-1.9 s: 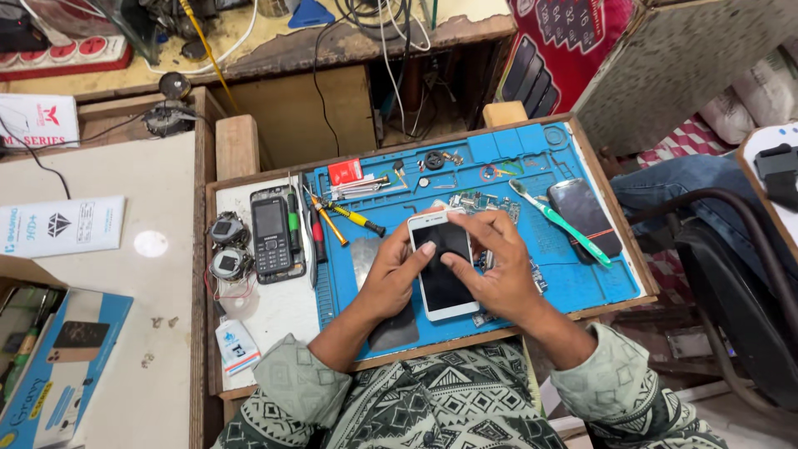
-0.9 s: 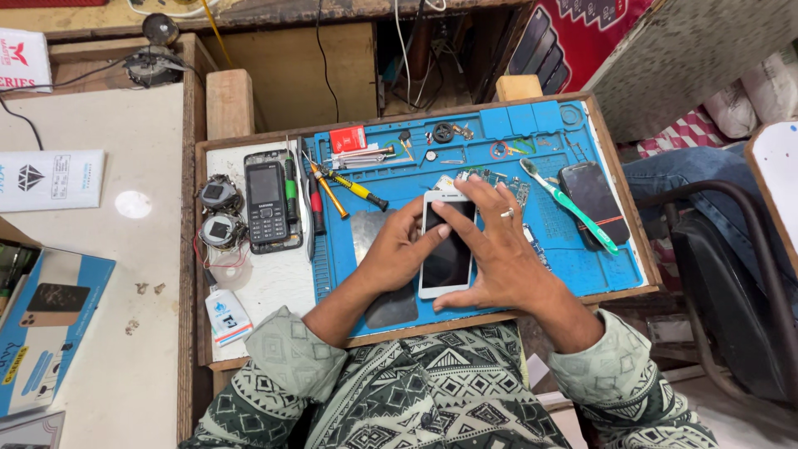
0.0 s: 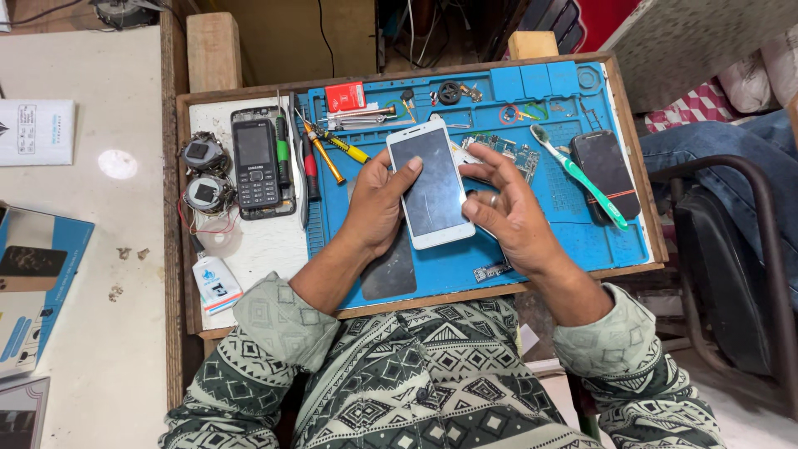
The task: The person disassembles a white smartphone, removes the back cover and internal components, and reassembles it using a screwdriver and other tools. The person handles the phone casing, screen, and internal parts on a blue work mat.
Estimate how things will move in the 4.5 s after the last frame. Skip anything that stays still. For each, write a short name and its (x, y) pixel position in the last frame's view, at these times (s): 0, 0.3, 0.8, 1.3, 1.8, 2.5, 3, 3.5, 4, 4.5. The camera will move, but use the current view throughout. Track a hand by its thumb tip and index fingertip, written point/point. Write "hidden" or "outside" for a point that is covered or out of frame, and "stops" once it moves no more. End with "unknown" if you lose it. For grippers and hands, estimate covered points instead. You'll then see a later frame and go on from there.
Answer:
white smartphone screen assembly: (430, 185) (399, 191) (394, 206) (411, 190) (402, 187) (443, 235) (437, 215) (441, 224) stops
white phone inner frame: (474, 168) (474, 168) (474, 168) (474, 168) (474, 168) (477, 171) (499, 169) stops
left hand: (417, 161)/(427, 147) (382, 149)/(414, 137) (348, 144)/(433, 145) (376, 146)/(449, 143) (400, 161)/(440, 158) (468, 223)/(490, 232) (414, 165)/(481, 194) (417, 169)/(483, 203) (415, 169)/(480, 204) (415, 171)/(471, 212)
right hand: (473, 202)/(475, 151) (462, 231)/(462, 195) (422, 275)/(428, 239) (426, 258)/(426, 236) (544, 161)/(558, 139) (499, 213)/(496, 155) (505, 189)/(508, 161) (473, 217)/(485, 187) (493, 195)/(497, 170) (472, 207)/(478, 184)

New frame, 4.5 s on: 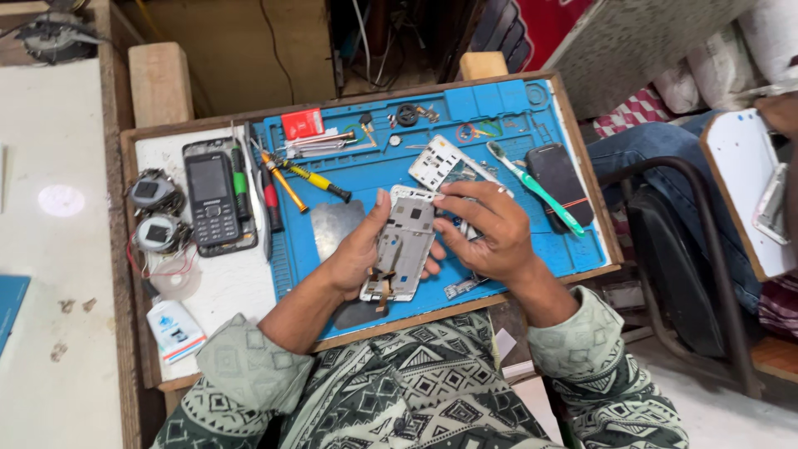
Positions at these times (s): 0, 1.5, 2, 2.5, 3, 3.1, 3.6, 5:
white smartphone screen assembly: (401, 244) (391, 246) (393, 254) stops
left hand: (376, 192)/(436, 228) (351, 199)/(392, 225) (357, 207)/(396, 235) (392, 227)/(407, 239) (403, 237)/(408, 239) (401, 239)/(406, 238) (393, 242)/(396, 235) (402, 261)/(409, 240)
right hand: (436, 224)/(440, 201) (446, 222)/(443, 220) (448, 225)/(440, 218) (450, 227)/(446, 225) (451, 230)/(442, 224) (450, 229)/(441, 224) (450, 229)/(446, 226) (444, 224)/(440, 213)

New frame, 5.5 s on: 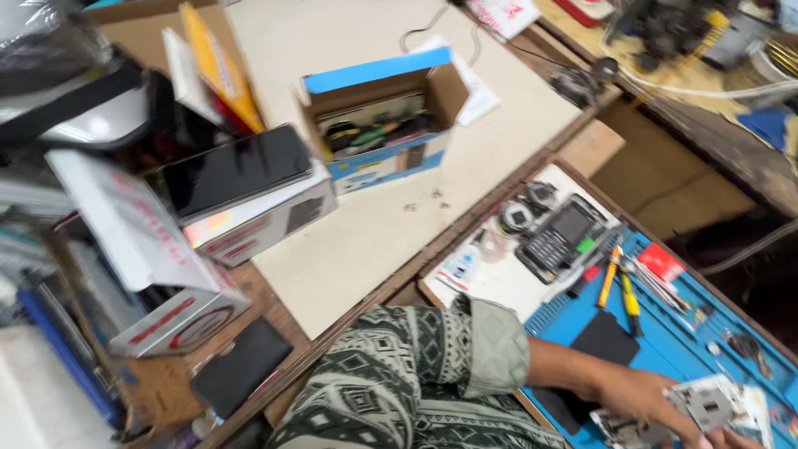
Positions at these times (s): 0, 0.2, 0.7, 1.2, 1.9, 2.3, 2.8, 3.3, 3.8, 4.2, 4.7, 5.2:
white smartphone screen assembly: (673, 414) (679, 382) hidden hidden hidden outside outside (639, 446) outside outside (688, 447) (695, 426)
white combo display box: (268, 218) (268, 218) (268, 218) (326, 234) (338, 243) (349, 224) outside outside (441, 230) hidden hidden hidden
black smartphone in clear case: (237, 171) (237, 171) (237, 171) (309, 182) (360, 212) (380, 196) outside outside (488, 206) (331, 153) hidden hidden
left hand: (698, 440)/(709, 436) (703, 405)/(710, 403) outside outside outside outside outside outside (611, 441)/(624, 446) outside outside outside/(745, 443)

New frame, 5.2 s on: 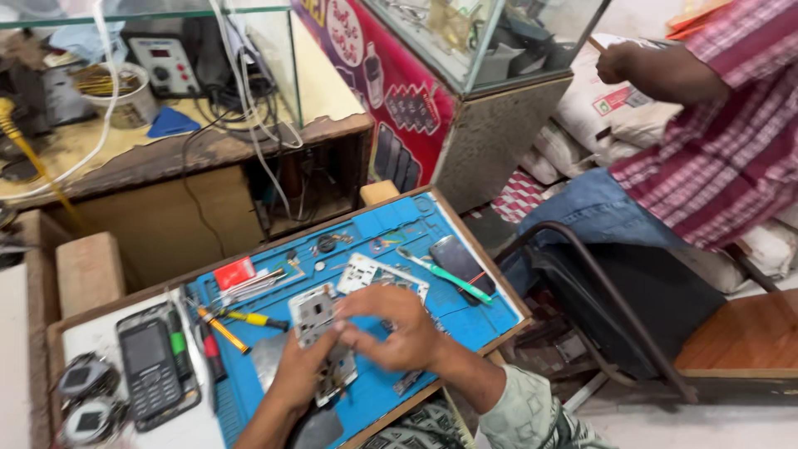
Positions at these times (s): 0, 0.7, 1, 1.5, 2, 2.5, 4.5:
right hand: (363, 332)/(359, 315) (381, 307)/(380, 284) (382, 309)/(379, 286) (382, 312)/(379, 289) (384, 313)/(381, 288) (382, 314)/(378, 290) (715, 162)/(719, 142)

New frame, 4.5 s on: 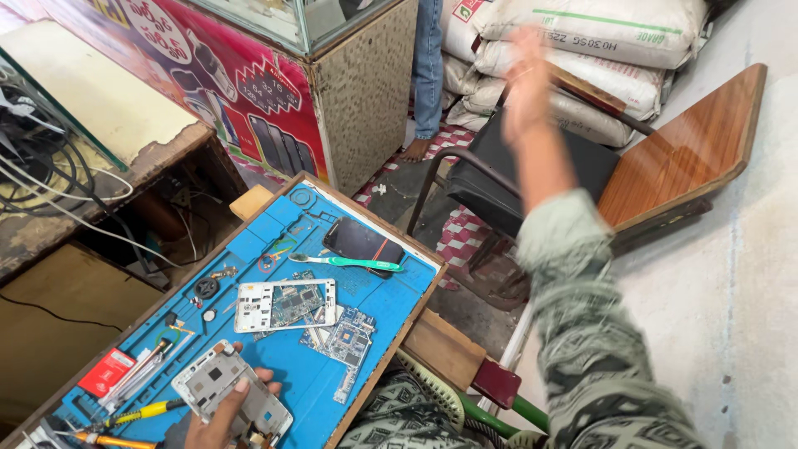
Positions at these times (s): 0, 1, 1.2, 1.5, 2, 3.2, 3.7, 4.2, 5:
white smartphone screen assembly: (232, 399) (220, 398) (221, 412) (220, 406) (226, 405) (235, 404) (227, 407) (228, 398) (210, 393)
left hand: (242, 381)/(234, 352) (233, 382)/(223, 354) (236, 388)/(227, 357) (235, 386)/(225, 357) (242, 385)/(230, 359) (246, 382)/(248, 358) (240, 384)/(240, 354) (199, 378)/(237, 351) (108, 420)/(196, 339)

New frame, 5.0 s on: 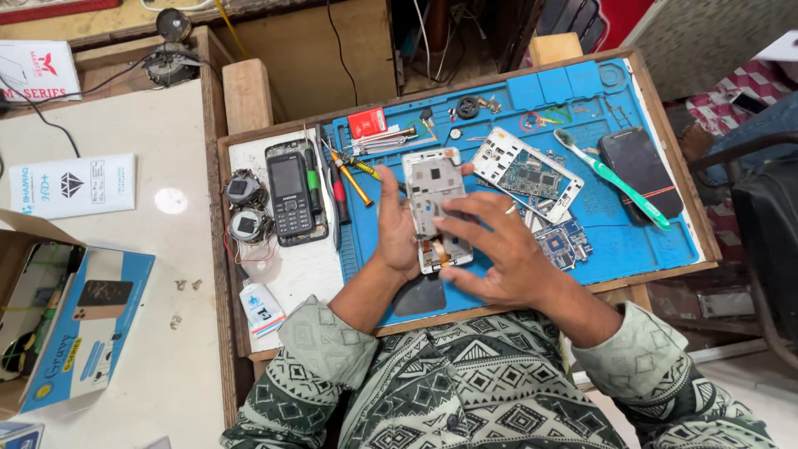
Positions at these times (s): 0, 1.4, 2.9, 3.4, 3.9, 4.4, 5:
white smartphone screen assembly: (438, 210) (473, 238) (459, 213) (475, 231) stops
left hand: (372, 170)/(454, 159) (457, 232)/(485, 183) (454, 205)/(476, 173) (473, 221)/(496, 183) (468, 218)/(496, 181) (465, 205)/(497, 195) (481, 228)/(500, 194)
right hand: (445, 273)/(441, 223) (463, 232)/(485, 180) (470, 230)/(496, 158) (512, 191)/(521, 177) stops

